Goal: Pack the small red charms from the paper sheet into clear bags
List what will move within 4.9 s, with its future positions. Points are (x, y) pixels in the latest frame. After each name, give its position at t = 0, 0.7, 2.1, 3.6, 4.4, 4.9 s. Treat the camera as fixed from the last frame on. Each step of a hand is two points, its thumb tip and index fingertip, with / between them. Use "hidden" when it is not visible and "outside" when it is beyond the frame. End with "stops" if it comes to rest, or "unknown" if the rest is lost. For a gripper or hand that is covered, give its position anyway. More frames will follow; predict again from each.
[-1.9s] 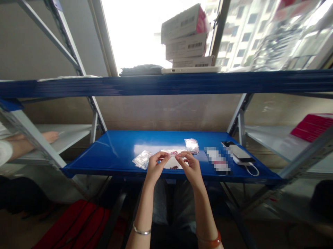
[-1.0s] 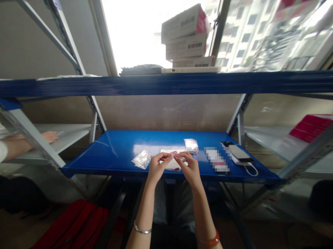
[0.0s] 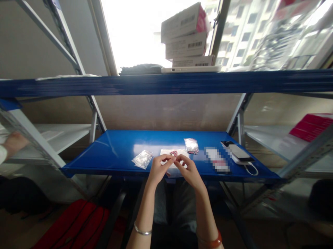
clear zip bag with red charms: (173, 171) (172, 178) (171, 168) (176, 153) (191, 145) (190, 145)
left hand: (174, 158)/(176, 159) (175, 161)/(172, 170) (171, 156)/(172, 158) (167, 158)/(169, 157) (167, 168)/(163, 160) (167, 169)/(160, 161)
right hand: (174, 160)/(176, 164) (172, 164)/(179, 173) (174, 161)/(186, 169) (181, 157)/(182, 157) (197, 151)/(197, 146) (194, 147)/(195, 143)

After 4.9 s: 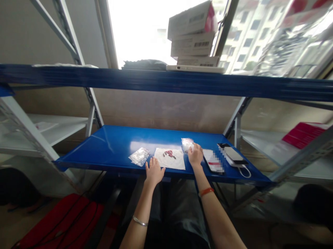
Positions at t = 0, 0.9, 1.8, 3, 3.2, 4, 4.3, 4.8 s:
clear zip bag: hidden (140, 155) (137, 153) (166, 155) (170, 151) (172, 163) stops
left hand: (164, 167)/(157, 159) (147, 156)/(147, 152) (131, 158)/(127, 152) (160, 153)/(159, 148) (173, 159)/(175, 155) (174, 159)/(177, 156) (173, 159)/(176, 156) (174, 159)/(176, 160)
right hand: (191, 148)/(192, 143) (189, 148)/(197, 142) (190, 162)/(196, 157) (174, 158)/(173, 160) (178, 157)/(176, 157) (178, 158)/(174, 159) (177, 159)/(173, 160) (175, 157)/(173, 163)

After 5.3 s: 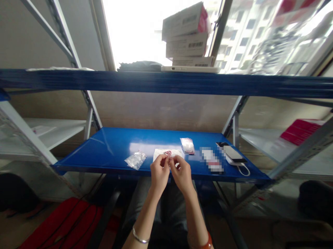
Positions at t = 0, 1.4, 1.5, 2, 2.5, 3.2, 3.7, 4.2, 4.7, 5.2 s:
clear zip bag: (170, 164) (171, 157) (170, 158) (167, 162) (165, 164) (155, 154) (156, 157) stops
left hand: (170, 157)/(171, 159) (164, 167)/(167, 148) (166, 171)/(167, 150) (169, 173)/(171, 156) (173, 174)/(171, 156) (155, 148)/(157, 144) (153, 146)/(160, 148) stops
right hand: (171, 159)/(172, 166) (171, 164)/(168, 155) (170, 165)/(165, 158) (165, 167)/(166, 160) (171, 162)/(169, 160) (177, 160)/(176, 157) (171, 157)/(171, 156) (172, 153)/(172, 155) (163, 143)/(162, 144) (175, 150)/(175, 149)

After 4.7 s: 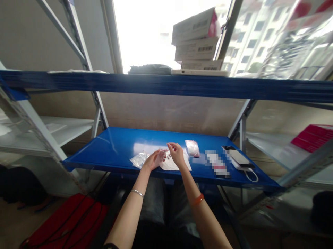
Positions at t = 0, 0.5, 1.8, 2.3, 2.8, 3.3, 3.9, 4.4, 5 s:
right hand: (169, 144)/(167, 145) (180, 151)/(179, 151) (170, 145)/(171, 147) (175, 153)/(175, 153) (176, 156)/(176, 157) (167, 146)/(167, 149) (173, 158)/(173, 157) stops

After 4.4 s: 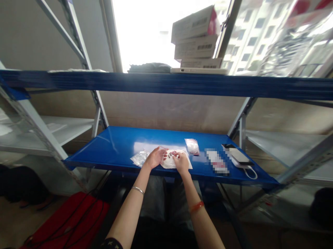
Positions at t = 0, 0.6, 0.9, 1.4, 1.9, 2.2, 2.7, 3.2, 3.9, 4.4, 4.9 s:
right hand: (174, 156)/(175, 156) (176, 156)/(176, 156) (176, 155)/(176, 156) (170, 145)/(171, 148) (170, 146)/(169, 148) (176, 154)/(177, 155) (176, 152)/(177, 155) (168, 146)/(167, 148) (177, 154)/(177, 154) (176, 155)/(177, 156) (181, 155)/(179, 155)

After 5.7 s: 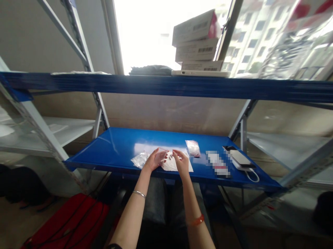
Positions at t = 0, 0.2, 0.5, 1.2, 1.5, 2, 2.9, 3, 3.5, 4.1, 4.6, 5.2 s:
clear zip bag: (161, 158) (164, 164) (169, 171) (171, 178) (172, 178) (172, 177) (178, 167) (178, 165) (178, 165) (178, 164) (178, 164) (177, 169)
left hand: (159, 149)/(167, 152) (158, 153)/(169, 155) (167, 157)/(174, 160) (174, 163)/(178, 169) (175, 164)/(177, 172) (177, 164)/(177, 171) (174, 158)/(175, 160) (173, 158)/(173, 160) (173, 157)/(172, 158) (174, 158)/(175, 159) (175, 158)/(175, 160) (177, 160)/(177, 161)
right hand: (174, 152)/(172, 151) (174, 156)/(171, 156) (180, 157)/(175, 158) (179, 168)/(177, 169) (179, 170)/(180, 174) (180, 171)/(180, 175) (186, 159)/(184, 163) (187, 159)/(185, 161) (186, 158)/(185, 160) (184, 158)/(183, 161) (184, 158)/(183, 161) (180, 161)/(179, 161)

